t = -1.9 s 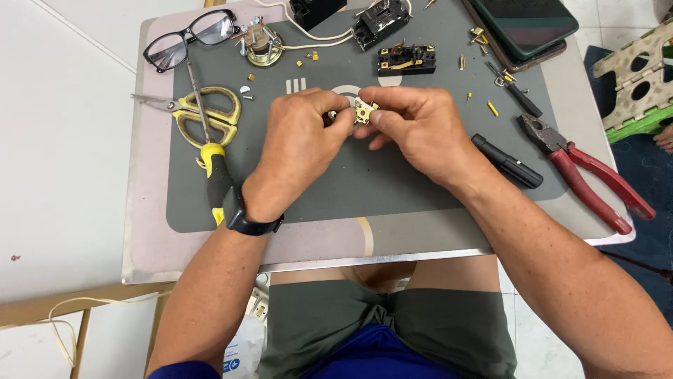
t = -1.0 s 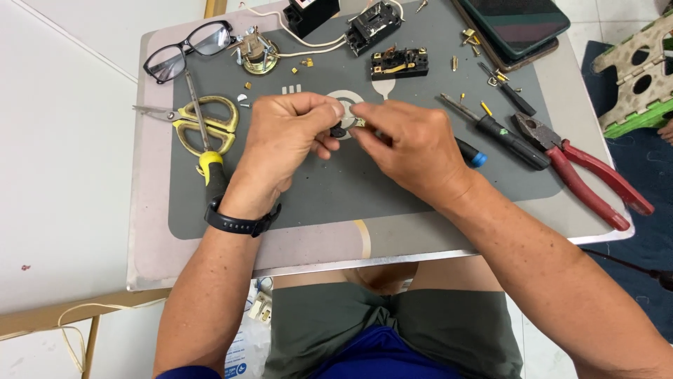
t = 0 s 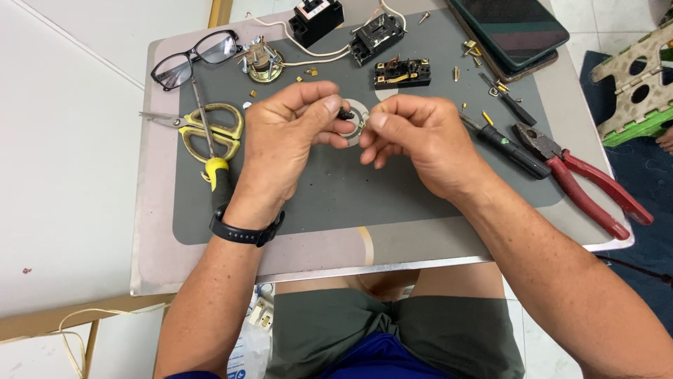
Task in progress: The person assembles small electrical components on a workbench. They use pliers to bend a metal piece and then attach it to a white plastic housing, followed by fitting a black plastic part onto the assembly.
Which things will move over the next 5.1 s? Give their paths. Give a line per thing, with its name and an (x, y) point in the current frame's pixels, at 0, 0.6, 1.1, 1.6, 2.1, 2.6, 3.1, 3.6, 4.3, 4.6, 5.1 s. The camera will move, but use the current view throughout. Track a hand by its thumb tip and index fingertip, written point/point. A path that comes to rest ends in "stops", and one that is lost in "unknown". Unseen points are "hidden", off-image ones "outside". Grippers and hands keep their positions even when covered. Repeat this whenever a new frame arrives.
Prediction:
black plastic lever with white tip: (345, 114) (350, 125) (353, 141) (349, 131) (347, 122) (356, 116) (355, 112) (356, 117) (349, 127) (342, 132) (354, 103)
small wire torsion spring: (365, 119) (360, 130) (356, 138) (354, 132) (353, 125) (359, 118) (360, 113) (358, 123) (352, 133) hidden hidden
left hand: (335, 101)/(339, 88) (341, 116)/(343, 92) (353, 125)/(359, 119) (348, 136)/(353, 133) (345, 123)/(346, 115) (348, 117)/(346, 106) (347, 113)/(341, 103) (351, 123)/(349, 98) (343, 133)/(345, 104) (341, 139)/(350, 119) (355, 111)/(356, 92)
right hand: (372, 116)/(366, 127) (371, 124)/(374, 134) (370, 129)/(378, 141) (373, 129)/(384, 152) (359, 135)/(357, 141) (353, 136)/(349, 137) (362, 124)/(357, 129) (370, 120)/(362, 128) (360, 133)/(348, 130) (350, 149)/(353, 157) (367, 116)/(357, 129)

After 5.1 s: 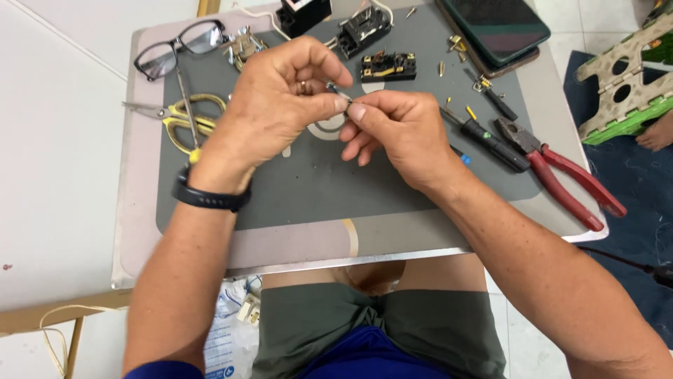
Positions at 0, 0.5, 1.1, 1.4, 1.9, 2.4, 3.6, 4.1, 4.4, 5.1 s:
black plastic lever with white tip: (340, 94) (356, 81) (349, 89) (348, 92) (352, 98) (359, 95) (353, 93) (350, 94) stops
left hand: (340, 102)/(341, 82) (356, 91)/(363, 84) (348, 97)/(350, 104) (349, 101)/(347, 117) (351, 111)/(349, 125) (356, 111)/(360, 116) (351, 103)/(354, 109) (348, 105)/(349, 112) (349, 103)/(348, 116) (350, 101)/(344, 121)
right hand: (352, 107)/(343, 121) (365, 95)/(358, 95) (367, 104)/(364, 120) (369, 100)/(358, 107) (368, 111)/(355, 104) (364, 108)/(362, 116) (364, 108)/(358, 112) (366, 112)/(364, 103) (375, 104)/(365, 106) (373, 98)/(359, 102)

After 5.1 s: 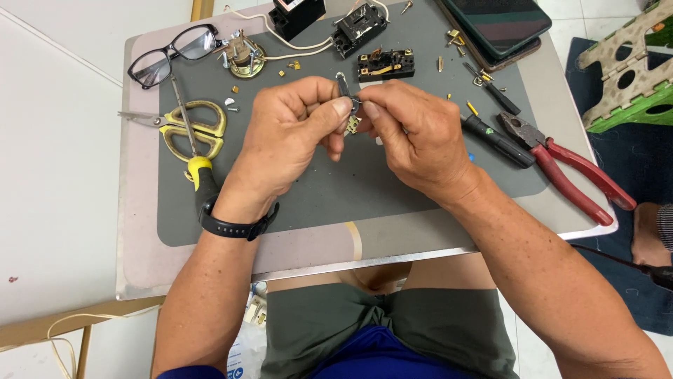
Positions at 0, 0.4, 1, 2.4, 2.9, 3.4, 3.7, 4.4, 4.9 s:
black plastic lever with white tip: (345, 92) (348, 90) (347, 92) (299, 213) (350, 183) (350, 188) (362, 198) (374, 205) (374, 208)
small wire torsion spring: (354, 104) (357, 100) hidden hidden (364, 191) (367, 194) (377, 205) (388, 213) (385, 216)
left hand: (348, 103)/(342, 124) (350, 102)/(350, 115) (348, 105)/(352, 112) (304, 229)/(318, 232) (354, 194)/(366, 199) (355, 199)/(351, 229) (365, 210)/(363, 238) (378, 217)/(373, 241) (376, 218)/(374, 243)
right hand: (371, 100)/(357, 103) (375, 101)/(359, 99) (375, 104)/(362, 112) (465, 225)/(465, 225) (401, 234)/(409, 223) (389, 205)/(391, 184) (389, 208)/(389, 205) (407, 211)/(401, 219) (403, 214)/(396, 224)

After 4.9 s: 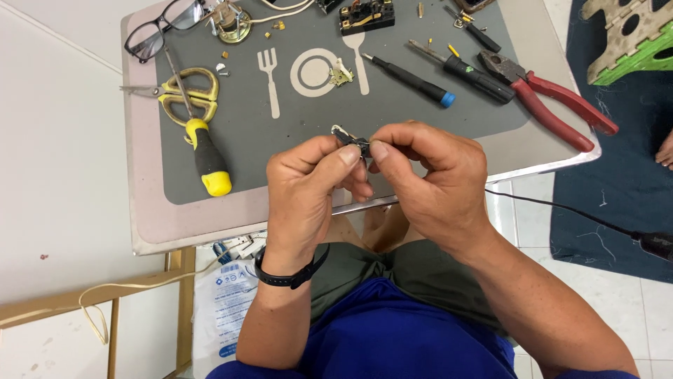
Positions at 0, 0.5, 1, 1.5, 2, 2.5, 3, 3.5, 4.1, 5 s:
black plastic lever with white tip: (352, 141) (348, 144) (348, 139) (352, 139) (359, 146) (373, 142) (373, 150) (376, 144) (377, 150) (373, 145)
small wire torsion spring: (363, 147) (357, 149) (356, 148) (360, 148) (362, 156) (375, 152) (372, 161) (376, 156) (377, 161) (370, 158)
left hand: (355, 151)/(355, 176) (343, 147)/(357, 166) (347, 147)/(355, 156) (349, 146)/(354, 165) (348, 149)/(359, 171) (366, 164)/(373, 156) (361, 166)/(366, 184) (365, 169)/(377, 182) (362, 173)/(367, 168) (359, 172)/(364, 172)
right hand: (379, 144)/(373, 154) (373, 145)/(369, 155) (382, 143)/(370, 154) (373, 153)/(366, 144) (370, 153)/(369, 149) (382, 154)/(387, 149) (378, 165)/(388, 156) (382, 153)/(391, 152) (386, 158)/(396, 154) (379, 154)/(392, 154)

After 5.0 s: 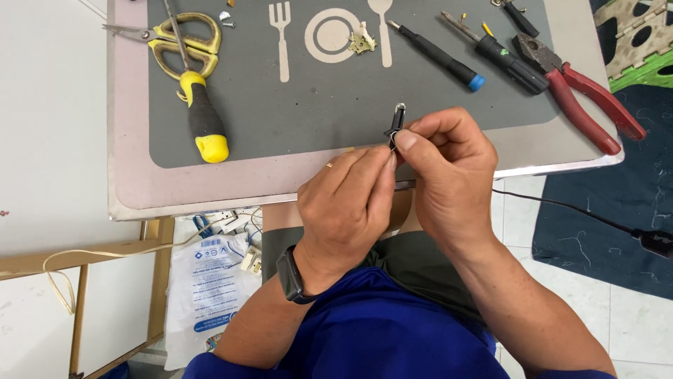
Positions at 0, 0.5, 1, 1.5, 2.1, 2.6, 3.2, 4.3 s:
black plastic lever with white tip: (396, 124) (402, 127) (385, 137) (390, 141) (391, 155) (393, 155) (388, 151) (396, 145)
small wire torsion spring: (393, 138) (398, 138) (390, 149) (398, 151) (401, 165) (404, 168) (402, 161) (408, 155)
left hand: (383, 152)/(388, 153) (391, 160)/(396, 152) (377, 147)/(386, 155) (389, 149)/(390, 164) (395, 163)/(378, 196) (397, 163)/(382, 192) (388, 160)/(394, 172) (399, 152)/(403, 163)
right hand: (402, 136)/(417, 136) (407, 139)/(419, 139) (412, 148)/(400, 143) (408, 157)/(406, 144) (416, 159)/(408, 155) (425, 158)/(408, 172) (420, 157)/(409, 174) (423, 147)/(412, 167)

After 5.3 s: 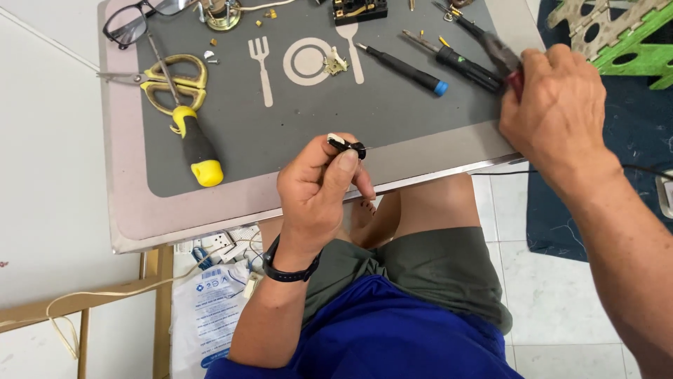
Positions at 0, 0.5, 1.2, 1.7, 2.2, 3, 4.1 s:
black plastic lever with white tip: (347, 145) (348, 154) (356, 160) (360, 164) (353, 175) (326, 127) (338, 124)
red-handled pliers: (515, 76) (402, 192) (406, 189) (408, 194) (410, 200) (407, 168) (411, 171)
small wire torsion spring: (364, 151) (368, 157) (373, 161) (375, 166) (363, 174) (366, 137) (376, 137)
left hand: (349, 154)/(361, 158) (352, 161)/(363, 163) (361, 168)/(371, 167) (364, 173)/(372, 173) (356, 178)/(365, 182) (327, 129)/(321, 137) (372, 147)/(385, 146)
right hand: (514, 85)/(533, 78) (391, 203)/(383, 175) (395, 193)/(389, 161) (392, 192)/(391, 186) (382, 206)/(402, 216) (386, 172)/(393, 185) (394, 178)/(394, 167)

